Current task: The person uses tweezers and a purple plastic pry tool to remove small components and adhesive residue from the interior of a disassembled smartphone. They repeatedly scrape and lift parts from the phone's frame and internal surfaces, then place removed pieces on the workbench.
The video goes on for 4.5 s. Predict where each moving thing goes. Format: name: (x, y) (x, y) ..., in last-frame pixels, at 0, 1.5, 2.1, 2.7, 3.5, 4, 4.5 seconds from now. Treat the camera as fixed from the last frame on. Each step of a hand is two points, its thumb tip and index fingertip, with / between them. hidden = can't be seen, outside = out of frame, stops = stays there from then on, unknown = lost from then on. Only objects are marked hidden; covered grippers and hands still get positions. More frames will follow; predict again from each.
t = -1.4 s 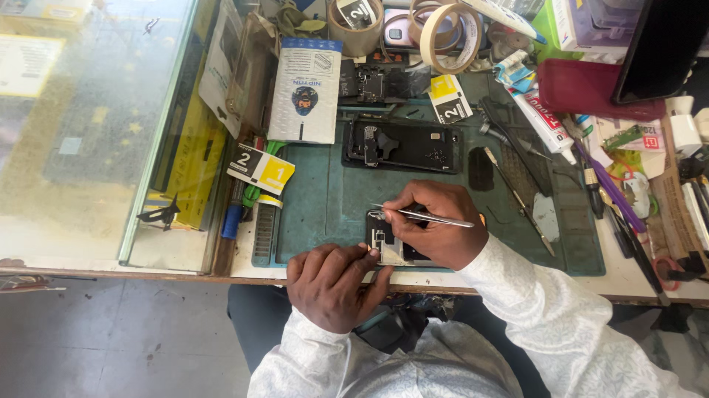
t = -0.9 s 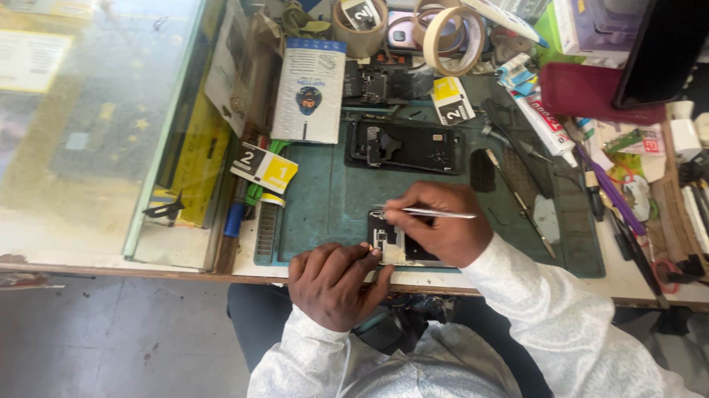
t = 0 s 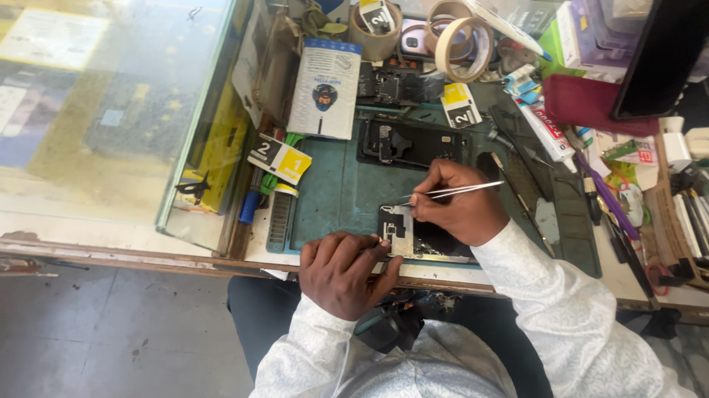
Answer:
metal tweezers: (452, 192) (428, 181) (435, 183) (444, 178) (436, 197) (464, 199) (454, 203)
left hand: (396, 253)/(383, 247) (394, 254)/(381, 248) (398, 254)/(382, 247) (418, 259)/(393, 227) (417, 261)/(391, 234) stops
right hand: (413, 204)/(424, 197) (395, 204)/(405, 194) (406, 196)/(406, 185) (417, 197)/(419, 187) (411, 207)/(420, 198) (429, 204)/(438, 202) (422, 209)/(436, 203)

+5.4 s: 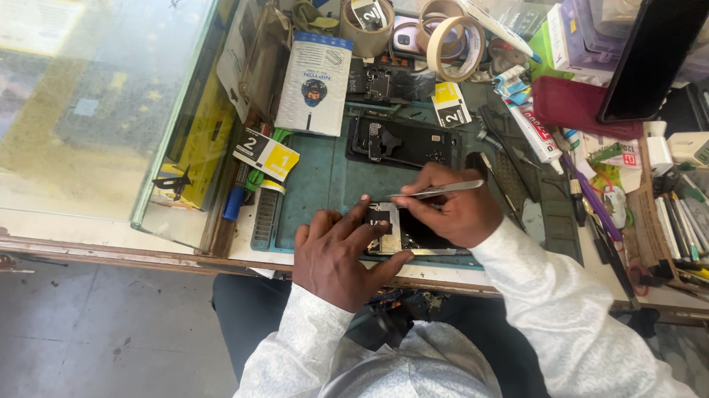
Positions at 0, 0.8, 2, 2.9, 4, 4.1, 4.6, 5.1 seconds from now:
metal tweezers: (433, 191) (421, 190) (477, 190) (442, 189) (528, 186) (528, 186) (538, 220) (549, 232)
phone frame with orange end strip: (414, 229) (413, 229) (424, 228) (420, 225) (432, 224) stops
right hand: (407, 204)/(416, 196) (389, 201)/(403, 194) (443, 199)/(445, 191) (409, 199)/(411, 193) (488, 195)/(492, 193) (488, 195)/(493, 195) (499, 221)/(502, 213) (509, 227)/(509, 218)

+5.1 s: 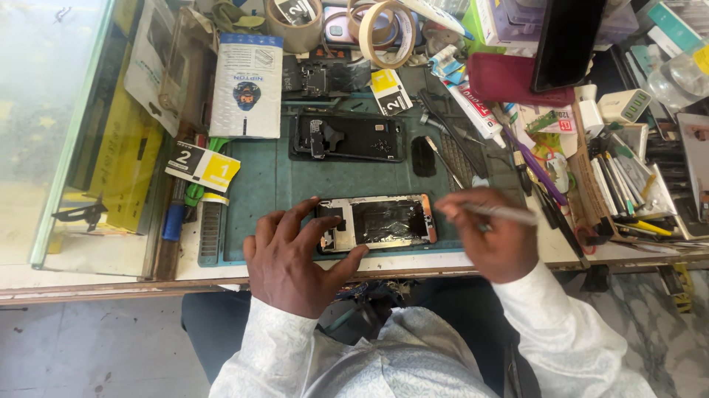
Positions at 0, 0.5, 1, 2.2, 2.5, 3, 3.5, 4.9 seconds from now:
metal tweezers: (487, 210) (489, 185) (487, 197) (405, 222) (406, 230) (417, 312) (465, 264) (444, 248)
phone frame with orange end strip: (376, 223) (375, 223) (374, 221) (378, 228) (380, 225) (362, 299) (376, 333) (358, 310)
left hand: (361, 252)/(333, 224) (359, 251)/(333, 223) (348, 252)/(330, 218) (380, 301)/(364, 264) (379, 301)/(365, 263) (331, 282)/(321, 225) (369, 294)/(380, 278) (385, 331)/(326, 225)
right hand: (450, 211)/(449, 202) (464, 179)/(462, 171) (454, 198)/(453, 185) (386, 253)/(376, 212) (389, 257)/(380, 218) (378, 339)/(388, 283) (431, 261)/(421, 242) (415, 251)/(407, 231)

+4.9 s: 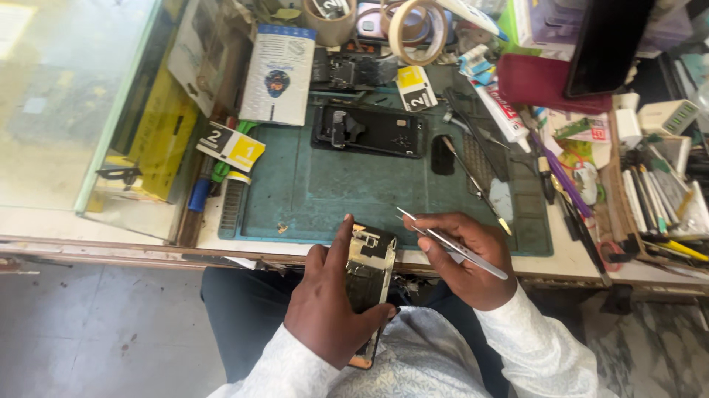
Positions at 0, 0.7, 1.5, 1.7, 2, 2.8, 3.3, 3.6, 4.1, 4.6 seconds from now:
metal tweezers: (453, 244) (442, 243) (432, 256) (424, 260) (433, 230) (422, 224) (428, 225) (423, 214) (421, 230) (451, 214)
phone frame with orange end strip: (363, 294) (362, 289) (359, 290) (359, 287) (356, 290) (356, 289) (356, 289) (357, 289) (354, 270) (369, 218)
left hand: (388, 318)/(341, 211) (374, 288)/(344, 219) (372, 287)/(341, 216) (374, 290)/(340, 219) (371, 289)/(340, 217) (366, 280)/(328, 212) (366, 283)/(328, 214) (365, 283)/(331, 213) (355, 240)/(342, 192) (364, 259)/(355, 169)
right hand: (424, 244)/(418, 224) (413, 239)/(409, 232) (403, 246)/(403, 234) (400, 242)/(404, 236) (400, 231)/(399, 225) (392, 229)/(393, 226) (395, 229)/(398, 225) (389, 219)/(392, 215) (390, 229)/(386, 214) (416, 216)/(418, 202)

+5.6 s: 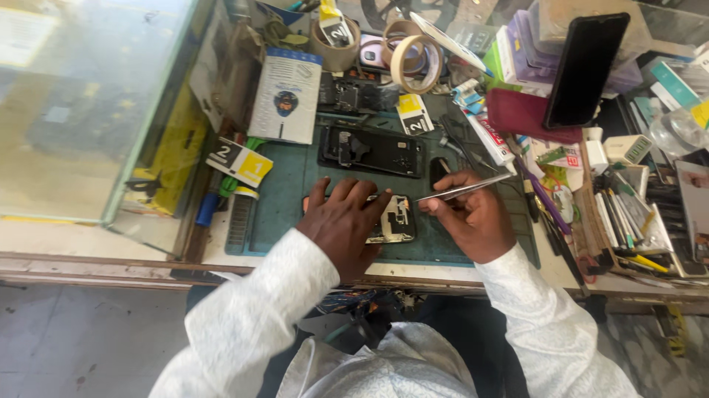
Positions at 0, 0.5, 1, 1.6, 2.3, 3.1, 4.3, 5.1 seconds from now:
metal tweezers: (464, 188) (458, 183) (455, 184) (456, 195) (460, 199) (452, 183) (451, 193) (461, 196)
left hand: (374, 253)/(386, 191) (399, 242)/(383, 198) (400, 242)/(382, 195) (400, 241)/(381, 195) (400, 244)/(382, 199) (400, 243)/(384, 197) (400, 245)/(382, 200) (414, 286)/(388, 216)
right hand: (432, 204)/(440, 190) (427, 196)/(433, 183) (426, 197)/(434, 184) (422, 205)/(431, 197) (430, 212)/(435, 203) (419, 194)/(424, 184) (413, 195)/(430, 192) (429, 192)/(427, 184)

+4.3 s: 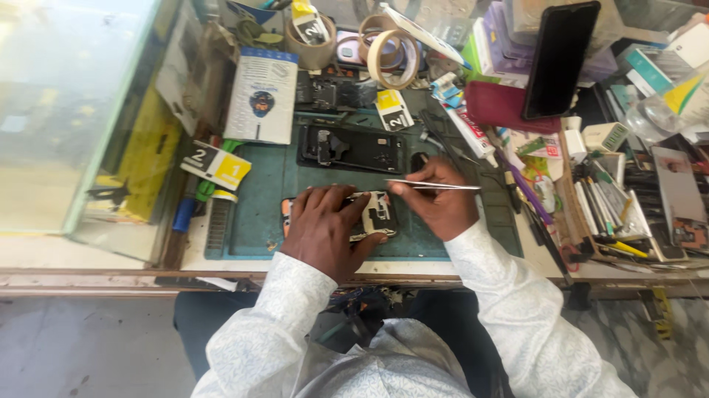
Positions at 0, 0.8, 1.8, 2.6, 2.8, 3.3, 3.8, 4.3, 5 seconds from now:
metal tweezers: (433, 185) (442, 187) (338, 189) (337, 191) (338, 189) (335, 190) (336, 192) (334, 194) (330, 194)
phone frame with orange end strip: (341, 218) (341, 212) (323, 218) (322, 220) stops
left hand: (382, 238)/(364, 193) (397, 278)/(370, 209) (393, 277)/(360, 224) (394, 280)/(358, 225) (393, 282)/(361, 229) (393, 281)/(361, 231) (392, 279)/(359, 232) (393, 280)/(359, 224) (390, 280)/(353, 224)
right hand: (396, 188)/(413, 185) (411, 184)/(409, 176) (307, 195)/(301, 181) (307, 197)/(301, 183) (307, 195)/(299, 183) (304, 195)/(294, 184) (306, 196)/(296, 184) (302, 199)/(292, 185) (300, 198)/(295, 186)

